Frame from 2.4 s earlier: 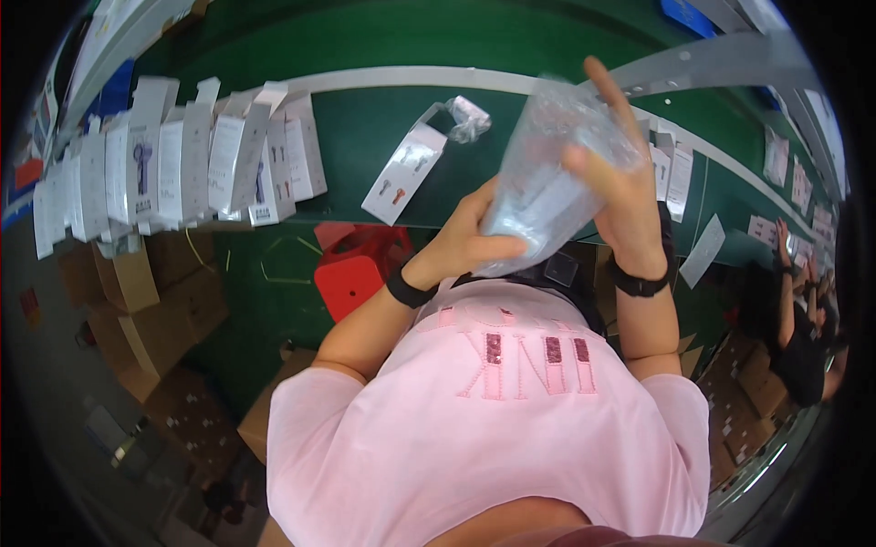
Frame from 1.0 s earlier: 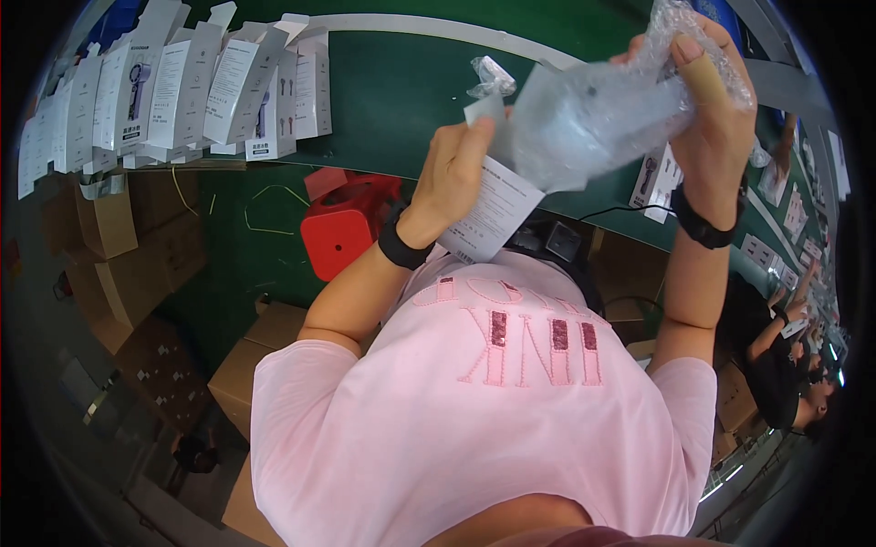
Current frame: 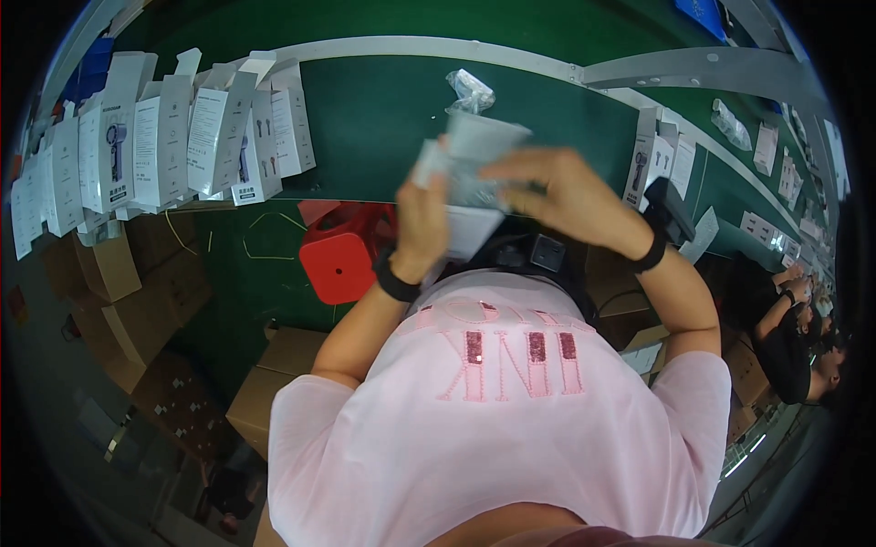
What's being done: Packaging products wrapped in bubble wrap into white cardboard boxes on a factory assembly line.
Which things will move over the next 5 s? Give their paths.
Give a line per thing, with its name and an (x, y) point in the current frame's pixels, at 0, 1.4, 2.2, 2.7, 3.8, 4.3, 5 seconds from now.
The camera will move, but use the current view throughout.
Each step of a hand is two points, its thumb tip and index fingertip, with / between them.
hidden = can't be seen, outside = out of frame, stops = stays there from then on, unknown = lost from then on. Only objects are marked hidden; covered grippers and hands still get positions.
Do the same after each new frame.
white product box: (463, 212) (559, 280) (598, 278) (613, 271) (604, 271) (630, 271) (727, 202)
left hand: (434, 175)/(439, 150) (576, 227)/(582, 175) (608, 272)/(618, 213) (626, 269)/(629, 202) (614, 274)/(628, 199) (643, 259)/(660, 227) (657, 126)/(623, 75)
right hand: (511, 178)/(499, 156) (568, 282)/(568, 273) (647, 257)/(647, 226) (663, 278)/(687, 255) (651, 269)/(653, 239) (653, 274)/(668, 238) (724, 181)/(741, 186)

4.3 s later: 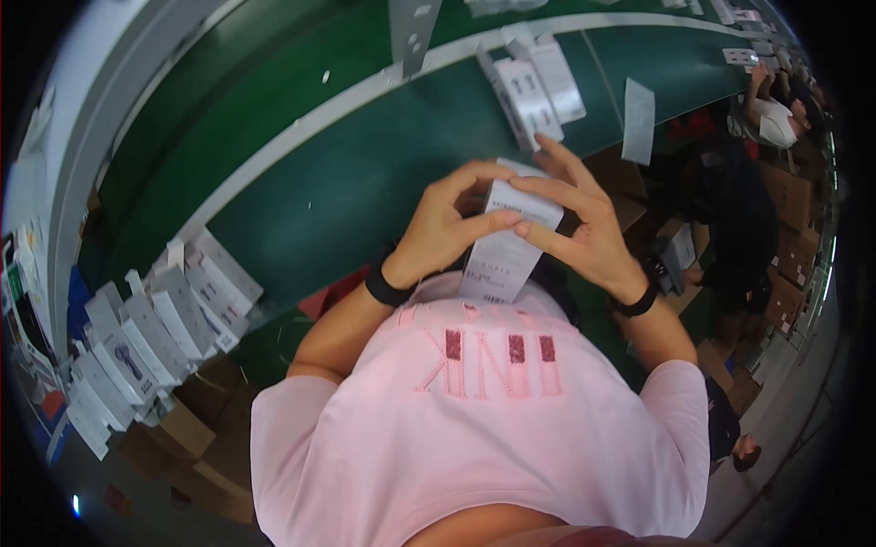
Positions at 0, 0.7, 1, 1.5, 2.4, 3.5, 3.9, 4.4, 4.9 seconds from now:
white product box: (511, 239) (615, 66) stops
bubble-wrapped handheld fan: hidden outside (449, 7) (533, 4) (348, 242) (389, 229) (403, 219) (394, 224) (386, 230)
white product box: (521, 98) (521, 98) (517, 102) (432, 134) hidden hidden hidden hidden hidden
left hand: (512, 221)/(513, 174) (492, 54)/(427, 39) (520, 114)/(452, 84) (473, 150)/(404, 114) (385, 200)/(442, 244) (414, 260)/(389, 196) (428, 269)/(394, 195) (429, 261)/(395, 189) (424, 262)/(393, 189)
right hand: (528, 231)/(519, 183) (611, 42)/(633, 32) (459, 6)/outside (537, 17)/outside (389, 275)/(339, 275) (445, 160)/(460, 65) (451, 178)/(446, 76) (430, 183)/(430, 68) (434, 188)/(432, 70)

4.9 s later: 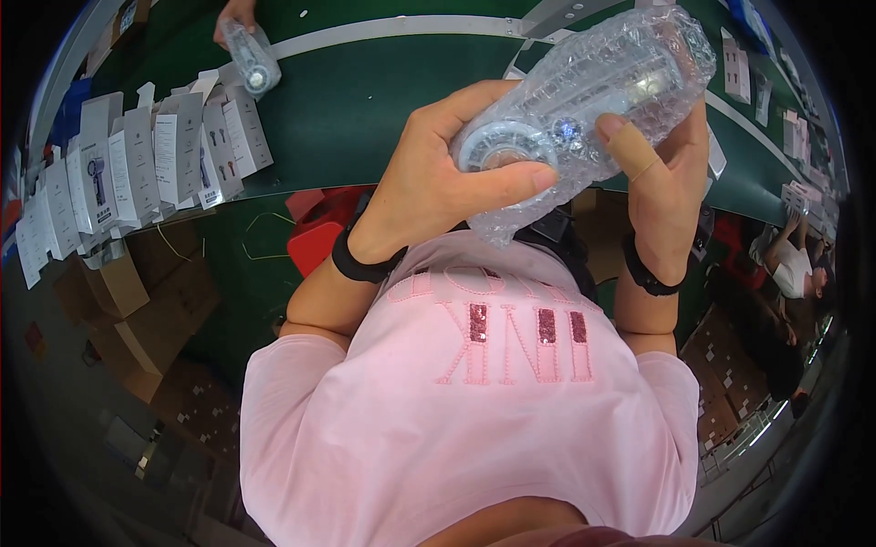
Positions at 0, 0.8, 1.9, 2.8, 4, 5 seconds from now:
bubble-wrapped handheld fan: (578, 123) (354, 116) stops
white product box: hidden (436, 100) (436, 100) (436, 100) (436, 100) (459, 133)
bubble-wrapped handheld fan: (252, 57) (252, 57) (260, 57) (360, 94) (550, 172) (578, 188)
white product box: (700, 45) (700, 45) outside (644, 109) stops
left hand: (549, 185)/(541, 105) (354, 134)/(355, 122) (275, 72)/(256, 81) (409, 148)/(396, 96) (519, 154)/(495, 122) (467, 102)/(496, 109)
right hand: (603, 124)/(644, 41) (535, 99)/(563, 81) (610, 8)/(619, 11) (453, 176)/(395, 136) (580, 110)/(555, 85) (605, 129)/(587, 130)

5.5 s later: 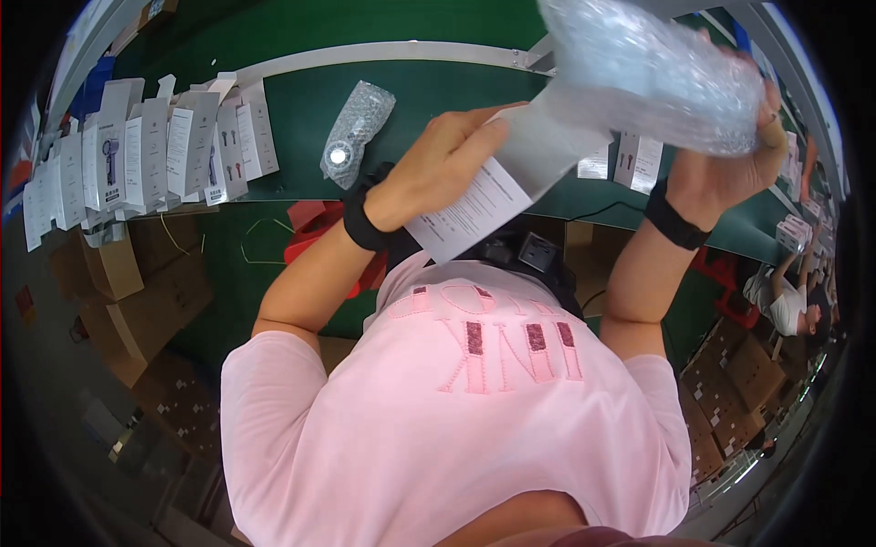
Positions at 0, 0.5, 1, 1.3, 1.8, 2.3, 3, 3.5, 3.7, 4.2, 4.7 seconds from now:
white product box: (479, 196) (455, 247) (342, 142) (338, 178) (425, 228) (461, 283) (474, 243) (456, 243) (455, 243) (567, 189) (741, 265)
bubble-wrapped handheld fan: (650, 75) (517, 194) (342, 83) (333, 117) hidden hidden hidden hidden hidden hidden hidden
small clear accessory bag: hidden hidden (456, 154) (477, 153) (474, 159) hidden hidden hidden hidden hidden hidden
left hand: (498, 122)/(512, 126) (462, 149)/(493, 131) (292, 98)/(312, 83) (278, 122)/(315, 103) (408, 120)/(464, 114) (485, 223)/(497, 148) (477, 217)/(488, 155) (475, 202)/(485, 154) (469, 205)/(480, 164) (518, 216)/(509, 148) (546, 162)/(540, 135)
right hand: (757, 124)/(765, 94) (559, 139)/(583, 98) (499, 57)/(497, 45) (476, 151)/(479, 132) (451, 108)/(460, 96) (472, 282)/(488, 280) (525, 211)/(511, 160) (497, 232)/(482, 179) (485, 238)/(489, 168) (572, 192)/(603, 159) (760, 260)/(759, 254)

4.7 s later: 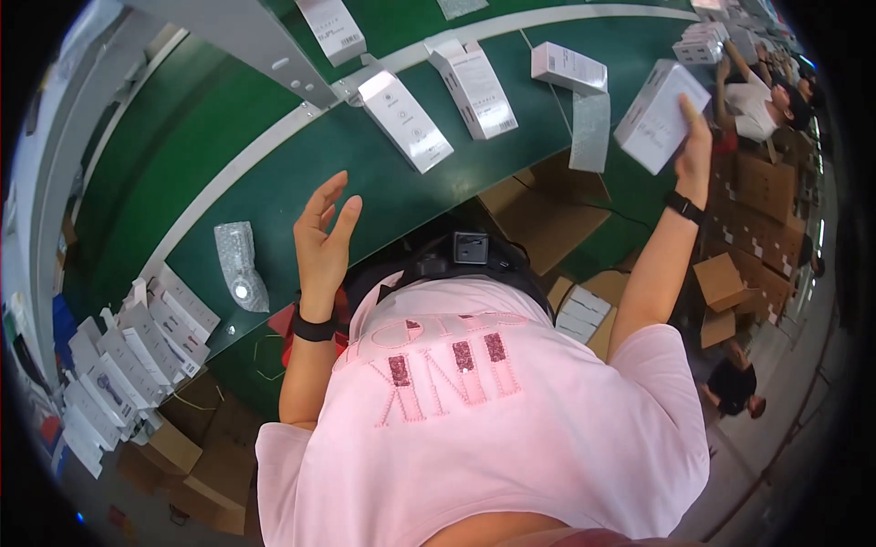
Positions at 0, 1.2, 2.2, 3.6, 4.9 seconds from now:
bubble-wrapped handheld fan: (241, 267) (241, 267) (241, 267) (241, 267) (252, 252)
white product box: (661, 116) (533, 112) (533, 112) hidden hidden
white product box: hidden (220, 128) (291, 212) stops
bubble-wrapped handheld fan: hidden outside (386, 162) (221, 135) hidden
left hand: (358, 203)/(344, 178) (227, 116)/(172, 124) (362, 278)/(309, 206) (202, 298)/(202, 266) (274, 281)/(228, 276)
right hand: (677, 96)/(675, 89) (467, 10)/outside (356, 148)/(353, 117) (185, 130)/(194, 132) (251, 218)/(256, 210)

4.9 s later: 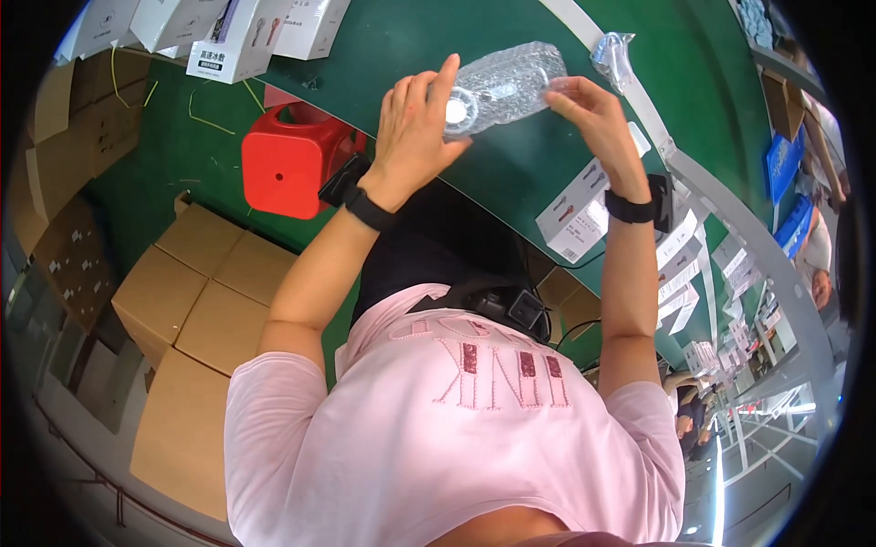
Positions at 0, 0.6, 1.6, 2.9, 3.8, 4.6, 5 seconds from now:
bubble-wrapped handheld fan: (500, 90) (492, 93) (660, 237) (692, 399) (689, 322) (698, 297) (694, 239)
white product box: (582, 209) (582, 209) hidden (589, 326) (619, 279) (583, 199) (578, 203)
small clear accessory bag: (612, 57) (619, 52) (580, 108) stops
left hand: (466, 137)/(456, 60) (472, 129)/(481, 108) (616, 242)/(629, 232) (625, 319)/(643, 290) (648, 305)/(669, 190) (605, 246)/(603, 170) (594, 244)/(616, 190)
right hand: (560, 90)/(556, 85) (603, 54)/(632, 36) (726, 214)/(701, 149) (750, 341)/(759, 335) (765, 280)/(750, 234) (726, 280)/(742, 281) (723, 216)/(735, 214)

